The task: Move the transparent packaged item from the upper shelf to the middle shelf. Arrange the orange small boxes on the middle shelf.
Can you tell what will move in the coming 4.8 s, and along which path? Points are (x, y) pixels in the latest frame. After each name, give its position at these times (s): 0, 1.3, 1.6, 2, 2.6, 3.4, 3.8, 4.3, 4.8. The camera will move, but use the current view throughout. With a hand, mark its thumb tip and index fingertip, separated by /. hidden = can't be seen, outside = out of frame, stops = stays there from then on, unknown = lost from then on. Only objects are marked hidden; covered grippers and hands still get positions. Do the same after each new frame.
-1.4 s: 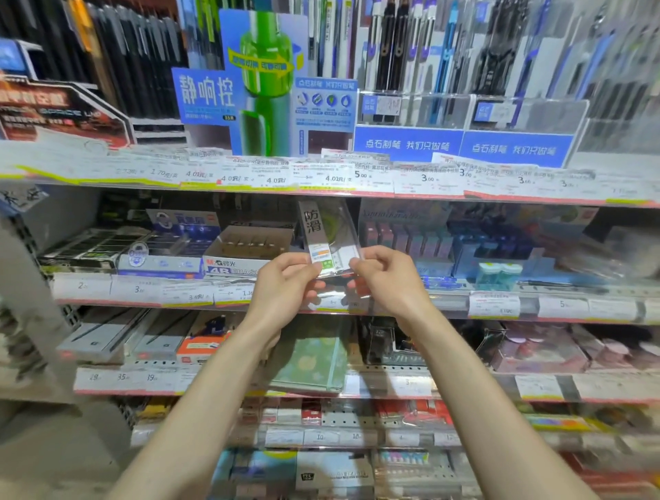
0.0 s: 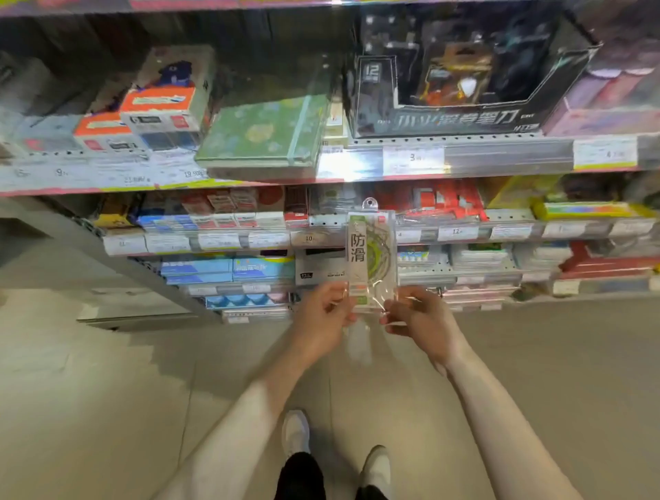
clear ruler set package with green label: (371, 258) (340, 193) (337, 201) (337, 201) (337, 201) hidden hidden hidden hidden
small orange and white box: (170, 95) (170, 95) (170, 95) (170, 95) (170, 95) (168, 98) (159, 97) (84, 110) (94, 112)
left hand: (351, 299)/(351, 287) (330, 200)/(326, 188) (328, 208)/(324, 204) (337, 275)/(326, 261) (178, 220)/(193, 213) (112, 87)/(121, 92) (97, 92)/(107, 82) (23, 111)/(41, 99) (64, 124)/(65, 84)
right hand: (387, 306)/(388, 303) (347, 199)/(355, 186) (357, 207)/(364, 209) (385, 274)/(392, 262) (301, 235)/(310, 227) (171, 89)/(192, 100) (173, 105)/(183, 96) (82, 112)/(110, 112) (140, 110)/(160, 94)

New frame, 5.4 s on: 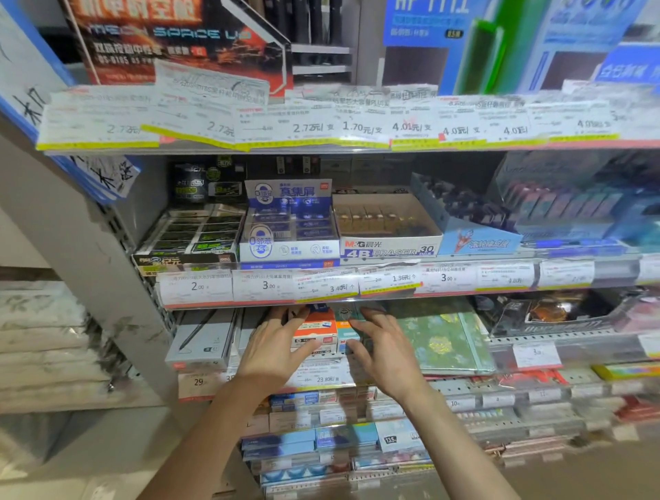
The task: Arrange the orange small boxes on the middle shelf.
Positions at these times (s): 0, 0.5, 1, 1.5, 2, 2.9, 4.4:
gray box with pen picture: (203, 337) (203, 337) (203, 337) (203, 337) (201, 337) (258, 335) (264, 326)
left hand: (319, 335)/(306, 305) (313, 335)/(301, 309) (230, 391)/(235, 377) (155, 362)/(174, 369) (166, 357)/(173, 351) (234, 354)/(226, 333) (310, 411)/(314, 400)
right hand: (351, 339)/(353, 317) (344, 337)/(355, 313) (284, 380)/(284, 371) (240, 352)/(229, 365) (215, 354)/(223, 359) (278, 349)/(297, 338) (388, 432)/(393, 417)

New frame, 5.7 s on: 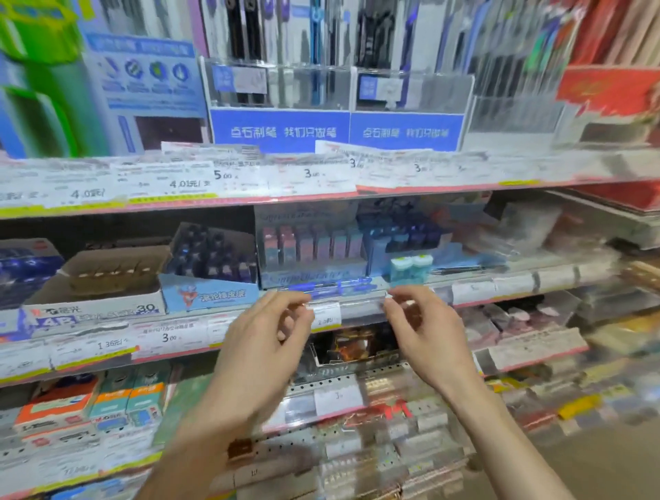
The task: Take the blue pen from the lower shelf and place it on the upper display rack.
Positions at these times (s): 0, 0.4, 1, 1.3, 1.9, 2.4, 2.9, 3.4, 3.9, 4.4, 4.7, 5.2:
blue gel pen: (335, 290) (348, 287) (345, 285) (341, 277) (426, 227) (464, 55) outside outside (454, 29) (453, 33) (461, 30) (461, 30)
left hand: (311, 310)/(315, 300) (332, 290)/(325, 288) (340, 288)/(331, 284) (337, 286)/(329, 285) (422, 237)/(409, 231) (462, 68)/(448, 66) (417, 86)/(413, 66) (410, 85)/(413, 65) (410, 86)/(413, 66) (410, 88)/(413, 66) (412, 90)/(414, 67) (358, 214)/(359, 197)
right hand: (387, 300)/(387, 294) (368, 288)/(366, 283) (365, 286)/(362, 277) (360, 268)/(357, 256) (460, 220)/(458, 215) (504, 24)/(497, 15) outside outside outside outside outside (437, 199)/(433, 181)

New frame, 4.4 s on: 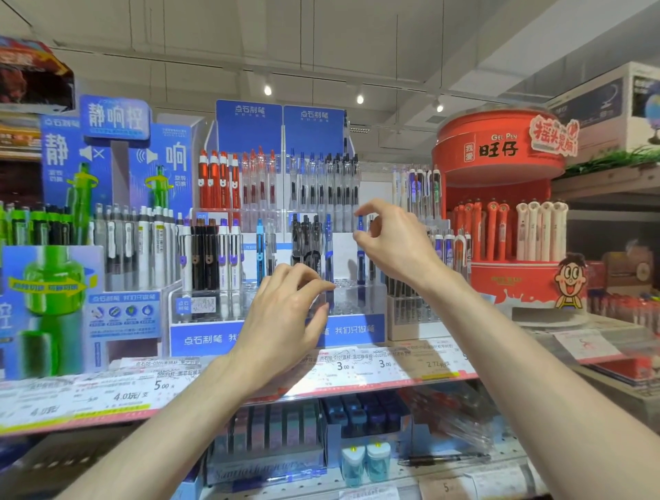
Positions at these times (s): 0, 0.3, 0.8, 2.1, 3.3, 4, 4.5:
blue gel pen: (278, 479) (278, 479) (278, 479) (285, 477) (346, 358) (358, 223) (350, 256)
left hand: (326, 303)/(330, 285) (325, 307)/(328, 288) (262, 428)/(266, 410) (265, 485)/(260, 484) (326, 376)/(318, 365) (320, 299)/(321, 283) (316, 301)/(319, 285)
right hand: (359, 229)/(355, 208) (357, 241)/(364, 208) (345, 405)/(343, 386) outside/(333, 491) (385, 343)/(382, 336) (368, 185)/(372, 176) (345, 223)/(349, 211)

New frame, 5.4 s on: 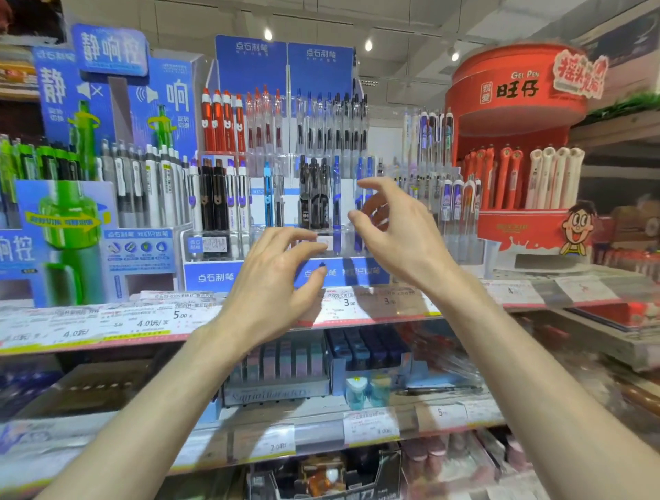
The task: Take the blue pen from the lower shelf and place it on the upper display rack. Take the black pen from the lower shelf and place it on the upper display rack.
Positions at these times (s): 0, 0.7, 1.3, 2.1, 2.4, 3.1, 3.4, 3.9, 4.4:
black gel pen: (438, 390) (438, 390) hidden hidden (434, 389) (434, 365) (408, 369) (345, 378) (324, 277)
left hand: (322, 267)/(323, 245) (345, 408)/(347, 392) (352, 395)/(347, 378) (350, 398)/(342, 397) (351, 399)/(346, 408) (350, 392)/(335, 382) (382, 371)/(368, 344) (322, 377)/(327, 374) (304, 293)/(302, 288)
right hand: (352, 208)/(358, 182) (429, 383)/(427, 363) (376, 387)/(382, 366) (407, 386)/(404, 363) (441, 379)/(437, 385) (435, 365)/(451, 372) (411, 366)/(410, 365) (369, 382)/(364, 373) (368, 264)/(365, 254)

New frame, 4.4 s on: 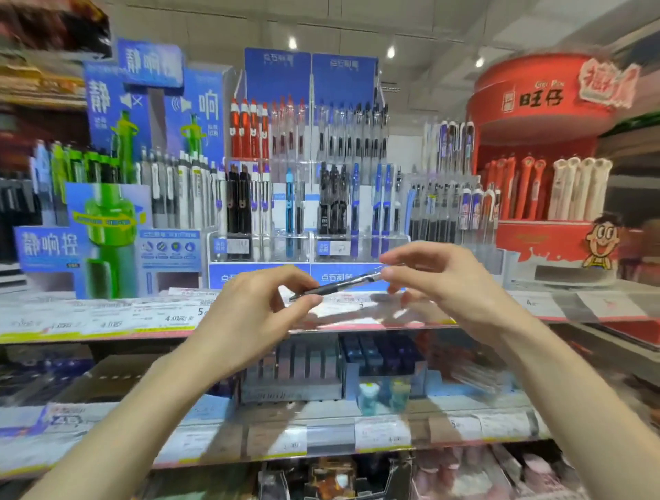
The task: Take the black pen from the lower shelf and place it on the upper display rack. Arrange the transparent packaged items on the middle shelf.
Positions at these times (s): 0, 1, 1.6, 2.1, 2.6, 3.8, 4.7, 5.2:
black gel pen: (340, 285) (361, 174) (344, 206) (344, 208) (343, 209) hidden hidden hidden
left hand: (321, 299)/(318, 294) (334, 255)/(335, 233) (328, 255)/(336, 232) (329, 253)/(335, 233) (330, 275)/(333, 256) outside (471, 371)/(464, 371) (453, 362)/(449, 353)
right hand: (384, 273)/(381, 263) (367, 137)/(373, 127) (342, 172)/(346, 160) (344, 172)/(344, 163) (361, 224)/(364, 208) outside (483, 370)/(479, 355) (506, 374)/(497, 359)

